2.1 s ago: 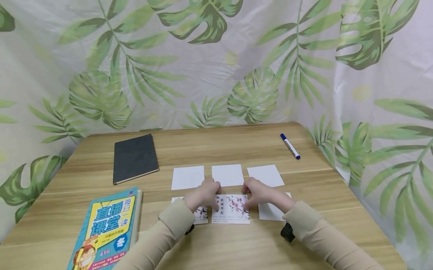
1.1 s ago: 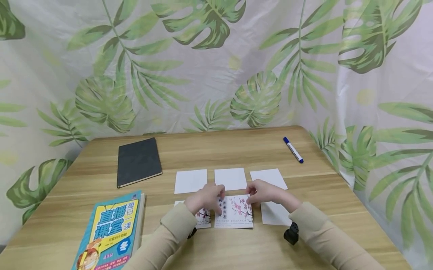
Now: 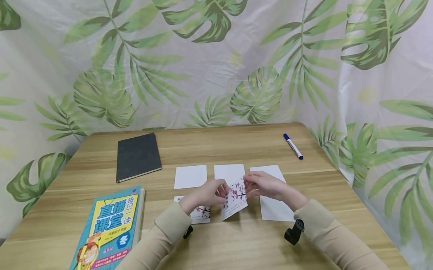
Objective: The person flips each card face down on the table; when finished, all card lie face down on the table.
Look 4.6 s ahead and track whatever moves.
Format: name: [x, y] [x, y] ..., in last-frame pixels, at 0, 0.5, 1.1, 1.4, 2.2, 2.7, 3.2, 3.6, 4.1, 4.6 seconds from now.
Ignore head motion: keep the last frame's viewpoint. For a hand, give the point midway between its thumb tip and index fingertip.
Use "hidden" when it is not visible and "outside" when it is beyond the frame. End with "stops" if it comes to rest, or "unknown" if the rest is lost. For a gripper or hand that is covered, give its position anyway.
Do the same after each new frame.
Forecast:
white card with plum blossom print: [234, 199] [234, 196] [232, 195] [232, 197] [227, 199] [228, 201] [234, 206] stops
left hand: [219, 196] [222, 180] [220, 174] [219, 175] [216, 185] [216, 189] [219, 193] [219, 197] [215, 193] [178, 191]
right hand: [235, 180] [230, 182] [224, 184] [222, 187] [227, 191] [230, 189] [235, 192] [235, 194] [235, 195] [210, 192]

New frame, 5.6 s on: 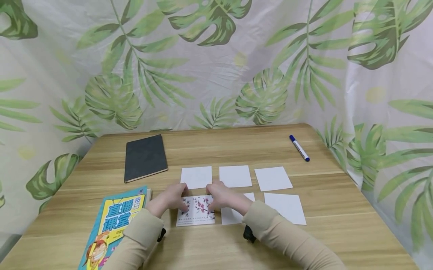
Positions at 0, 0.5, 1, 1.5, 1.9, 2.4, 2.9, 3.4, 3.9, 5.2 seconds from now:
white card with plum blossom print: [196, 211] [196, 210] [196, 211] [197, 209] [198, 207] [201, 203] [202, 199] [197, 201] [197, 201] [195, 211]
left hand: [181, 201] [181, 202] [182, 203] [180, 202] [182, 199] [188, 198] [189, 191] [184, 182] [180, 186] [176, 199]
right hand: [200, 202] [200, 203] [200, 201] [203, 195] [203, 191] [200, 183] [196, 184] [190, 191] [196, 189] [197, 201]

